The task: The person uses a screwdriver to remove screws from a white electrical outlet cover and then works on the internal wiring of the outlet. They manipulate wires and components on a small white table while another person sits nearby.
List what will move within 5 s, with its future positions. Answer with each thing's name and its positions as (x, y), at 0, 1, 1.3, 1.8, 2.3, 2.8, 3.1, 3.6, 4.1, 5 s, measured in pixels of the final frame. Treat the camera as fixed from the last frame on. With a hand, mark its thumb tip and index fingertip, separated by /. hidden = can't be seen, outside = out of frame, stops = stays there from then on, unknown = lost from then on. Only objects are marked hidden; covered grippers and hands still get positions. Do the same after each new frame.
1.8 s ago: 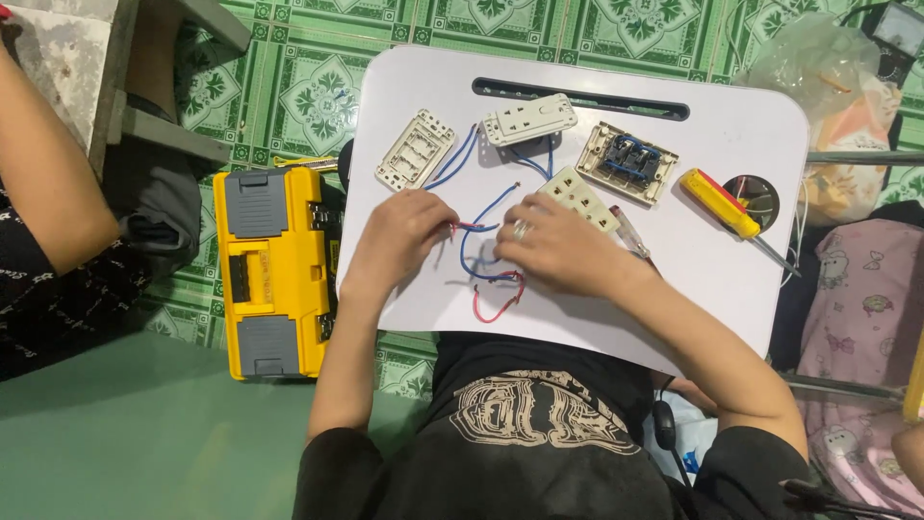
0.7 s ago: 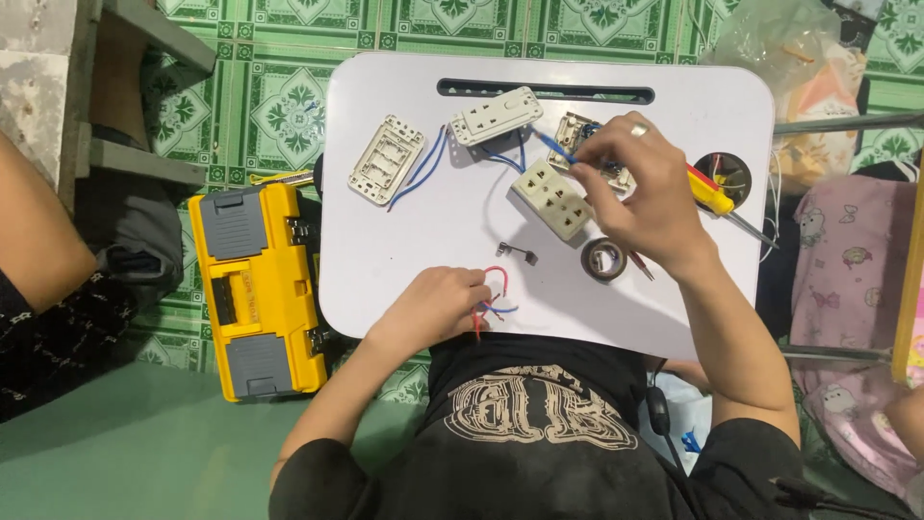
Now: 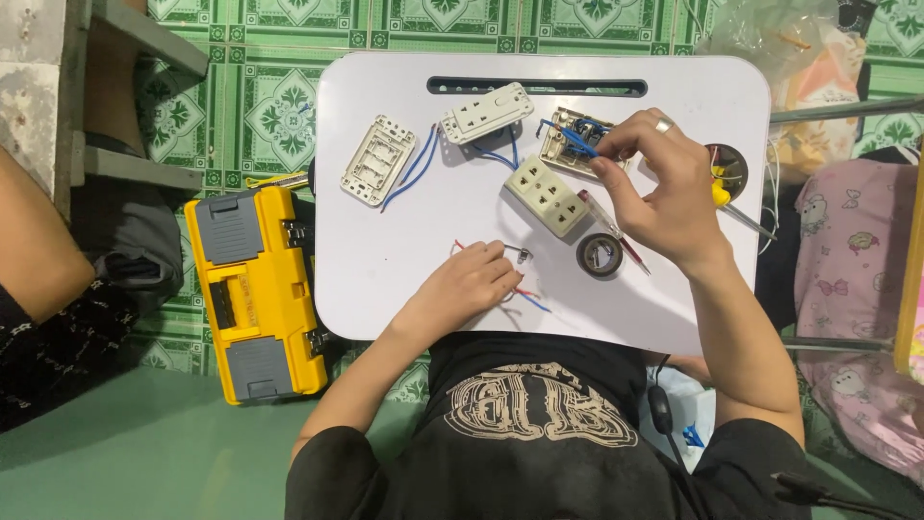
bunch of short red and blue wires: (502, 286) (430, 180) (437, 169) (440, 183) (444, 196) (458, 193) (322, 229) (202, 268) (135, 286) (193, 284)
long blue wire: (573, 139) (570, 138) (567, 142) (561, 148) (459, 163) (466, 155) hidden hidden hidden hidden
left hand: (508, 284)/(507, 283) (413, 179)/(419, 170) (413, 174)/(416, 175) (429, 224)/(423, 185) (452, 205)/(457, 187) (464, 195)/(475, 178) (318, 208)/(318, 195) (186, 247)/(190, 243) (202, 285)/(148, 292) (235, 295)/(192, 312)
right hand: (591, 156)/(598, 156) (595, 154)/(598, 154) (590, 159)/(590, 159) (583, 167)/(584, 166) (501, 210)/(505, 211) (480, 219)/(482, 216) (541, 221)/(531, 209) (680, 177)/(677, 167) (684, 176)/(680, 158) (685, 177)/(682, 169)

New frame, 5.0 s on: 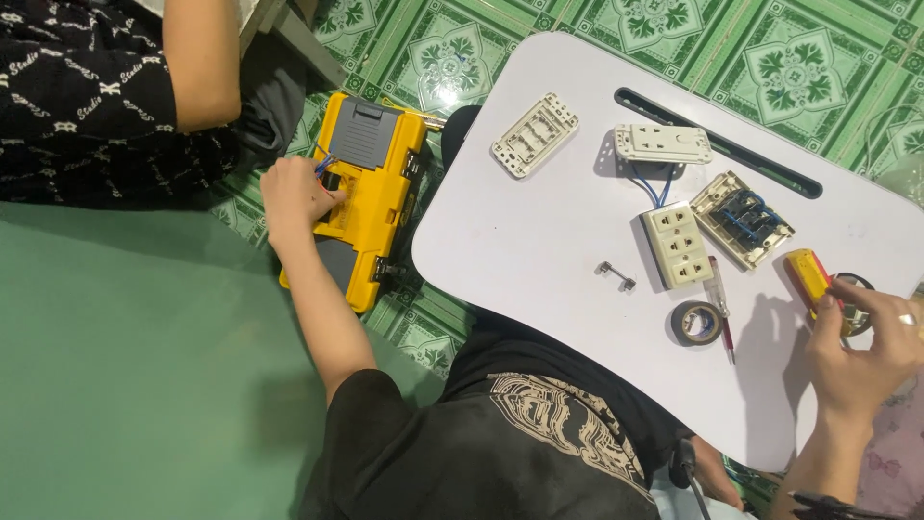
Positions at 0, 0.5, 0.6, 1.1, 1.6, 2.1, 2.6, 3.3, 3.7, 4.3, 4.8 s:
bunch of short red and blue wires: (322, 166) (217, 135) (201, 132) (345, 149) (360, 199) hidden hidden hidden hidden hidden hidden
yellow toolbox: (355, 199) (325, 196) (316, 195) (312, 187) (312, 187) (354, 194) (373, 191) stops
white outlet faceplate frame: (534, 136) (534, 136) (534, 136) (534, 136) (534, 136) (534, 136) (534, 136) (534, 136) (534, 136) (554, 127) (647, 170)
white outlet with switch and blue wires: (663, 144) (663, 144) (663, 144) (663, 144) (663, 144) (663, 144) (663, 144) (685, 105) (715, 139) (760, 143) (760, 143)
cream triple socket cover: (677, 244) (677, 244) (677, 244) (677, 244) (677, 244) (677, 244) (677, 244) (675, 216) (675, 236) stops
yellow and red screwdriver: (814, 286) (814, 286) (814, 286) (814, 286) (814, 286) (814, 286) (814, 286) (814, 286) (814, 286) (810, 278) (838, 256)
left hand: (344, 194)/(308, 190) (236, 160)/(214, 154) (212, 156)/(197, 146) (373, 151)/(366, 152) (268, 146)/(263, 142) (369, 191)/(334, 163) (613, 169)/(648, 125) (657, 110)/(683, 88) (676, 146)/(692, 122) (573, 149)/(561, 81) (642, 196)/(677, 131)
right hand: (836, 294)/(838, 285) (823, 287)/(823, 280) (818, 286)/(819, 279) (811, 291)/(812, 283) (809, 294)/(807, 287) (835, 288)/(826, 280) (782, 250)/(786, 246) (669, 254)/(708, 219) (669, 254)/(701, 222) (813, 273)/(844, 253) (842, 255)/(868, 227)

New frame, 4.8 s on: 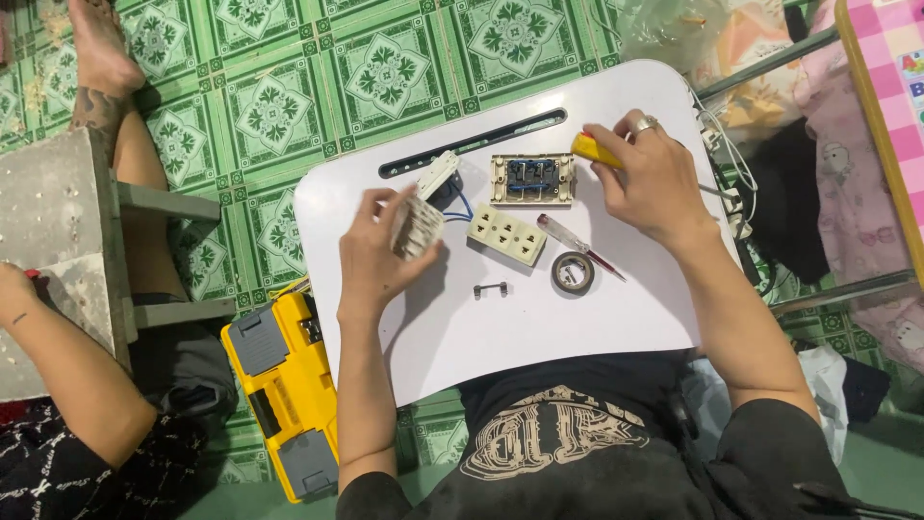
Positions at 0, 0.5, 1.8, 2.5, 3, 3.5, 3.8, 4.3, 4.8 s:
white outlet faceplate frame: (417, 230) (444, 259) (431, 257) stops
yellow and red screwdriver: (609, 155) (609, 214) (522, 203) (525, 197) (530, 193) (514, 199) (506, 215) (521, 186) (522, 185)
left hand: (440, 241)/(414, 188) (461, 283)/(452, 241) (528, 249)/(521, 229) (524, 247)/(517, 228) (527, 247)/(519, 230) (538, 259)/(521, 228) (544, 257)/(509, 222) (542, 252)/(517, 216) (546, 254)/(518, 211)
right hand: (595, 163)/(589, 133) (600, 228)/(594, 191) (511, 231)/(512, 204) (512, 218)/(511, 199) (533, 218)/(521, 206) (523, 183)/(492, 205) (497, 246)/(485, 204) (509, 218)/(499, 187) (500, 213)/(507, 183)

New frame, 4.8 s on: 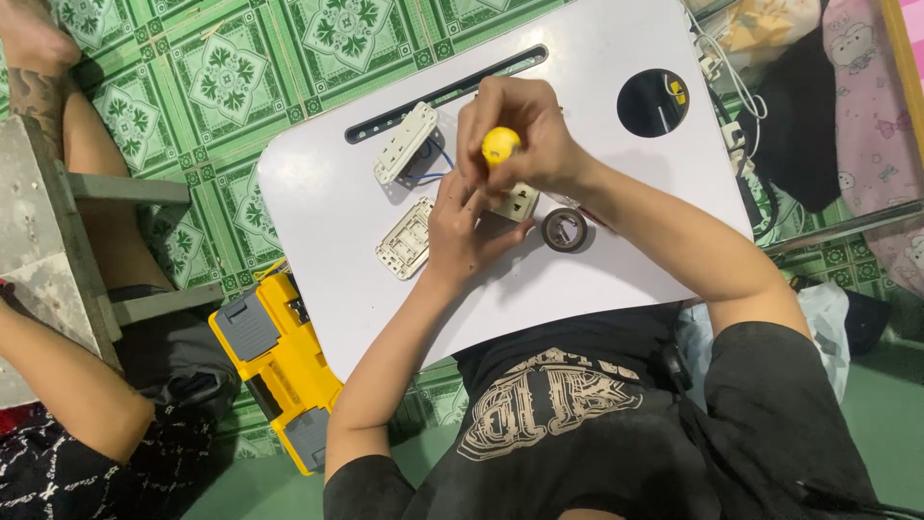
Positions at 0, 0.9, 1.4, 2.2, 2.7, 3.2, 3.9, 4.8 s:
yellow and red screwdriver: (500, 149) (516, 152) (505, 168) (490, 159) (555, 180) (479, 176) (527, 166) (619, 90)
left hand: (534, 219)/(500, 174) (533, 220)/(502, 180) (513, 214)/(490, 172) (506, 191)/(484, 200) (526, 197)/(518, 185) (506, 201)/(500, 192) (508, 193)/(512, 172) (512, 180)/(491, 186)
right hand: (475, 185)/(480, 149) (524, 202)/(496, 145) (517, 216)/(495, 153) (465, 202)/(458, 136) (499, 203)/(492, 160) (499, 196)/(484, 179) (513, 191)/(501, 174) (547, 146)/(549, 90)

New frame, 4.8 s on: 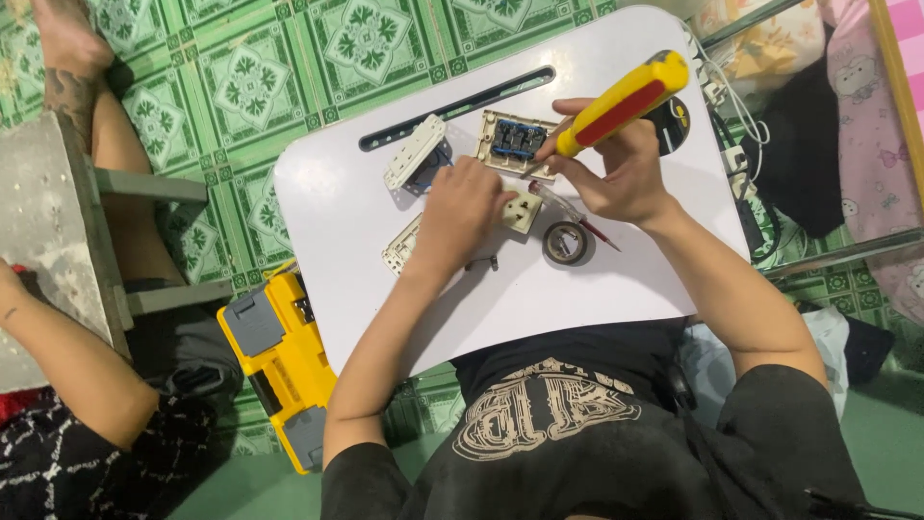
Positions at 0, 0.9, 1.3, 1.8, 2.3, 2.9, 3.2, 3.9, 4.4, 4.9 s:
cream triple socket cover: (513, 208) (502, 197) (502, 197) (498, 203) (491, 210) (493, 212) (498, 210) (498, 206) stops
yellow and red screwdriver: (616, 107) (622, 101) (611, 106) (551, 147) (509, 159) (488, 148) (465, 157) (456, 170) (463, 136) (473, 157)
left hand: (515, 189)/(494, 194) (543, 244)/(546, 221) (559, 250)/(568, 241) (497, 205)/(482, 181) (493, 207)/(484, 193) (479, 195)/(483, 187) (479, 195)/(482, 188) (485, 199)/(483, 188) (487, 193)/(486, 188) (485, 195)/(482, 202)
right hand: (547, 157)/(551, 105) (549, 149)/(557, 99) (542, 153)/(548, 101) (507, 182)/(508, 150) (492, 185)/(487, 162) (474, 187)/(462, 147) (447, 167)/(458, 120) (443, 189)/(435, 160) (466, 150)/(436, 94) (489, 172)/(463, 152)

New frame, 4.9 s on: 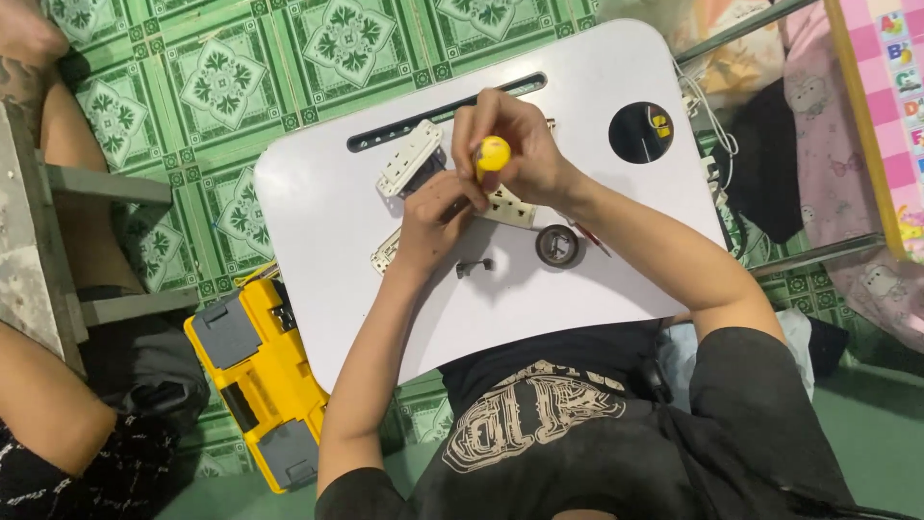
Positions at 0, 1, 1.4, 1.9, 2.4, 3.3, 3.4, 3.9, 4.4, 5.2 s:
cream triple socket cover: (502, 207) (507, 219) (503, 219) (501, 219) (504, 217) (500, 204) (500, 204) (508, 213) (507, 216) (467, 191)
yellow and red screwdriver: (492, 157) (475, 156) (455, 162) (465, 161) (503, 154) (679, 87) (679, 89) (665, 91) (596, 107) (606, 108)
left hand: (484, 199)/(483, 205) (479, 193)/(479, 194) (472, 182)/(465, 180) (484, 188)/(483, 190) (479, 209)/(473, 196) (570, 264)/(575, 254) (557, 253)/(570, 252) (509, 241)/(520, 189) (529, 249)/(506, 202) (465, 201)/(493, 158)
right hand: (511, 173)/(479, 153) (441, 196)/(430, 147) (436, 196)/(428, 144) (447, 190)/(435, 139) (466, 185)/(453, 126) (579, 114)/(611, 71) (579, 118)/(611, 74) (580, 123)/(607, 79) (581, 138)/(582, 103) (610, 139)/(589, 112)

